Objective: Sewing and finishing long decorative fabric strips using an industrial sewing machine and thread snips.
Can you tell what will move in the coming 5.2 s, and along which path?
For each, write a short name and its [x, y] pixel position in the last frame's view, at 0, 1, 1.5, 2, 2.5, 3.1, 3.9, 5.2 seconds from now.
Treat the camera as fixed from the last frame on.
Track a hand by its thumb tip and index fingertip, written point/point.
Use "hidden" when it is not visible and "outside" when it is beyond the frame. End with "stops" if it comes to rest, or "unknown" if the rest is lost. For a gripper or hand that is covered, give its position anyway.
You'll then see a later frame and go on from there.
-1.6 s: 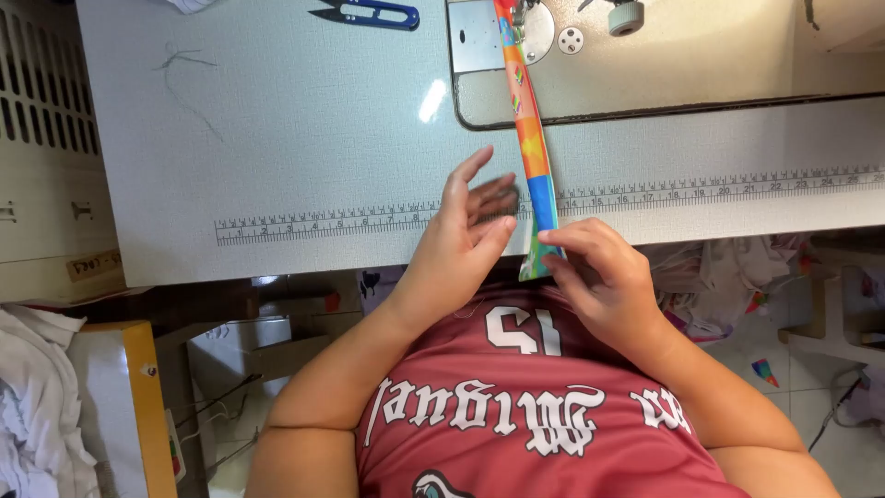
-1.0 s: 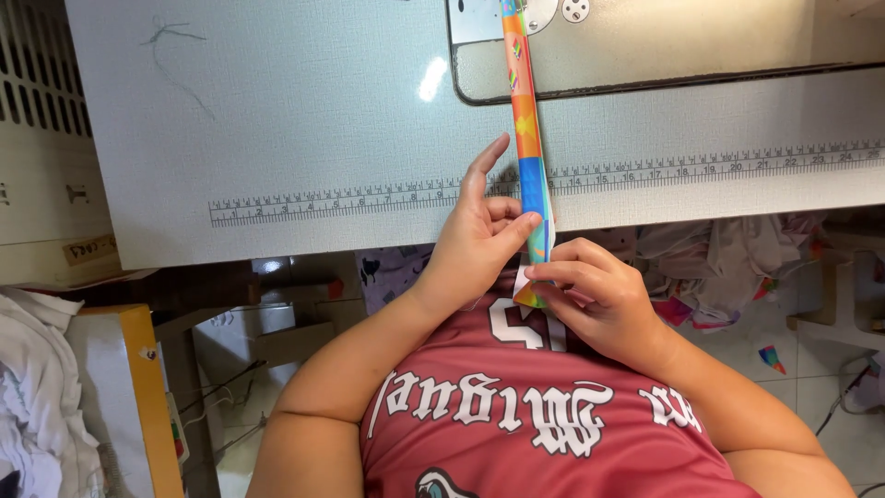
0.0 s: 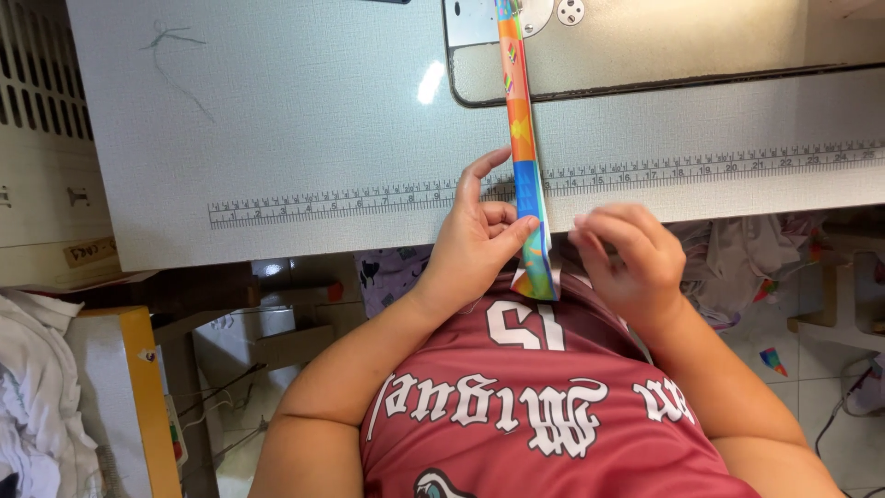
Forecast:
colorful patterned fabric strip: [523, 152] [516, 96] [515, 83] [510, 82] [511, 82] [512, 82] [547, 95] [520, 106]
left hand: [530, 221]/[502, 152] [501, 89]/[510, 56] [508, 51]/outside [498, 36]/outside [510, 66]/outside [510, 77]/outside [548, 103]/outside [514, 78]/outside
right hand: [575, 228]/[577, 219] [537, 196]/[515, 189] [535, 200]/[516, 191] [531, 205]/[514, 193] [532, 207]/[513, 194] [532, 212]/[518, 196] [557, 232]/[542, 216] [537, 218]/[525, 205]

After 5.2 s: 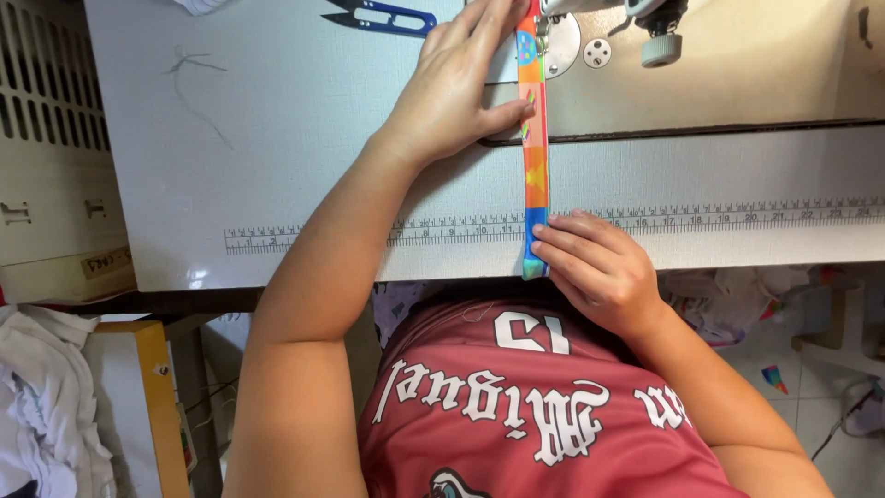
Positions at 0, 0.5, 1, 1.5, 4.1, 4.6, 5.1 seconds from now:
left hand: [528, 110]/outside [532, 110]/[520, 25] stops
right hand: [546, 261]/[534, 247] [548, 260]/[536, 246] [548, 261]/[536, 247] [548, 261]/[536, 247] [523, 162]/[511, 154] [526, 145]/[517, 137] [527, 132]/[519, 124]

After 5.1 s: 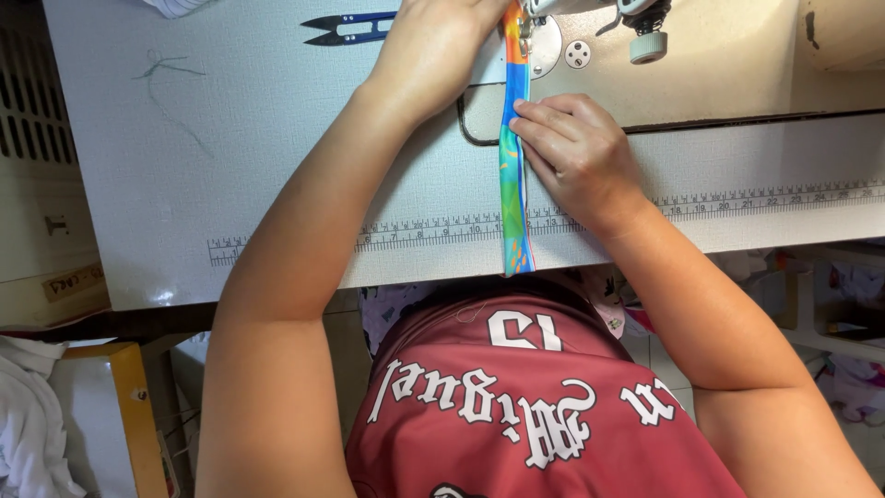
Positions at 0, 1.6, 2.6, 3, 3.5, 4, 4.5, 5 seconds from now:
colorful patterned fabric strip: [512, 138] [512, 138] [513, 164] [525, 185] [530, 197] [528, 197] [530, 197] [526, 176]
right hand: [520, 129]/[512, 122] [542, 125]/[518, 104] [513, 286]/[532, 239] [539, 281]/[533, 280] [529, 334]/[512, 329] [533, 332]/[514, 329] [534, 335]/[520, 330] [547, 232]/[523, 221]

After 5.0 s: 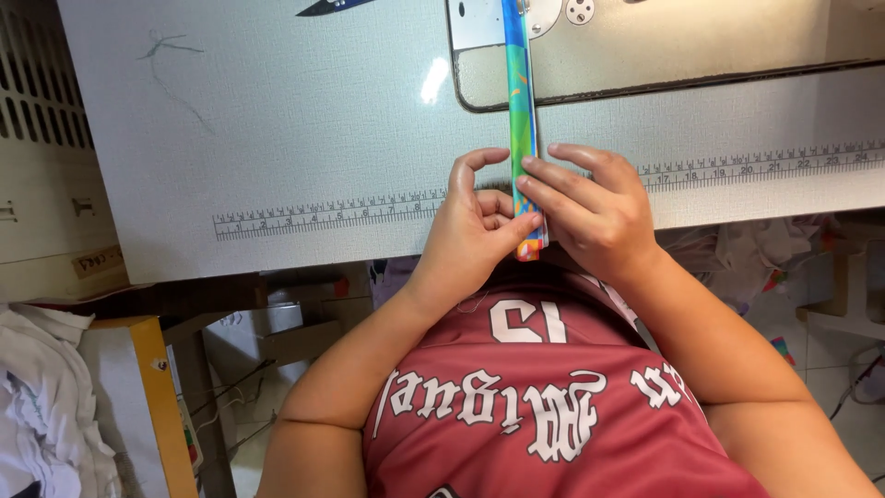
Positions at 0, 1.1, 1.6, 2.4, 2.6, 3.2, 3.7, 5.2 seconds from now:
colorful patterned fabric strip: [521, 136] [519, 97] [518, 94] [516, 81] [516, 78] [515, 69] stops
left hand: [537, 219]/[504, 155] [506, 8]/outside [502, 8]/outside [503, 7]/outside stops

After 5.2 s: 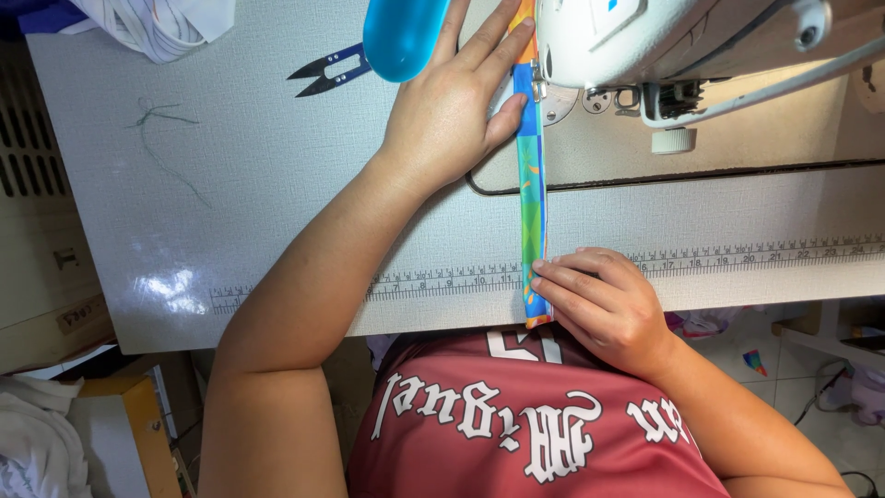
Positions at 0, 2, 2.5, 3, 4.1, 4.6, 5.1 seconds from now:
colorful patterned fabric strip: [531, 169] [523, 166] [521, 165] [524, 169] [513, 185] [512, 187] [518, 179]
right hand: [550, 303]/[536, 284] [526, 239]/[518, 220] [526, 209]/[513, 193] [536, 186]/[523, 171] [542, 173]/[522, 155] stops

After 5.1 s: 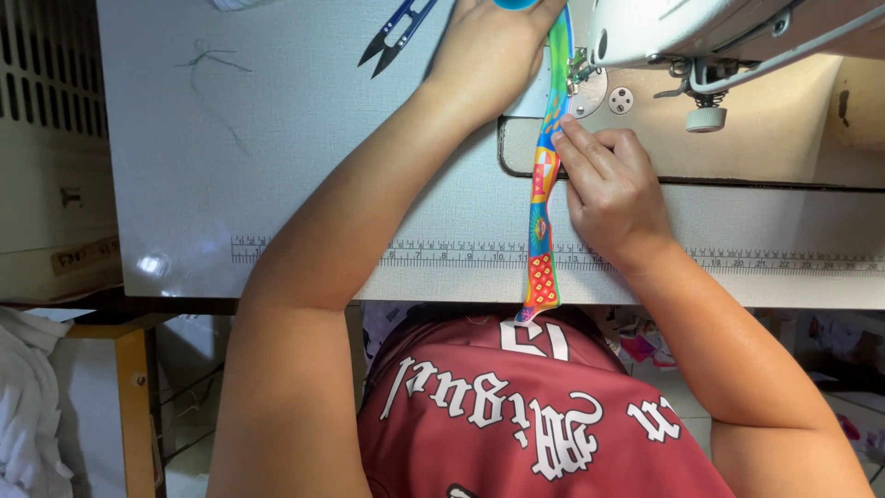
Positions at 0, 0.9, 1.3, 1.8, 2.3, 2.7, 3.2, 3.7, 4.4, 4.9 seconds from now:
colorful patterned fabric strip: [546, 166] [550, 183] [558, 202] [559, 202] [558, 201] [559, 198] [560, 187] [559, 190] [561, 185] [560, 181]
left hand: [530, 42]/outside [524, 247]/[526, 192] [540, 238]/[531, 164] [546, 228]/[515, 150] [555, 241]/[523, 161] [557, 281]/[546, 202] [553, 156]/[561, 129] [556, 159]/[569, 131] [552, 136]/[562, 76] [551, 140]/[561, 74]
right hand: [576, 158]/[556, 133] [547, 274]/[555, 268] [555, 324]/[547, 315] [555, 335]/[545, 330] [596, 266]/[596, 257] [568, 242]/[552, 228] [564, 248]/[555, 230] [564, 251]/[552, 235] [571, 262]/[560, 244] [564, 274]/[555, 254]

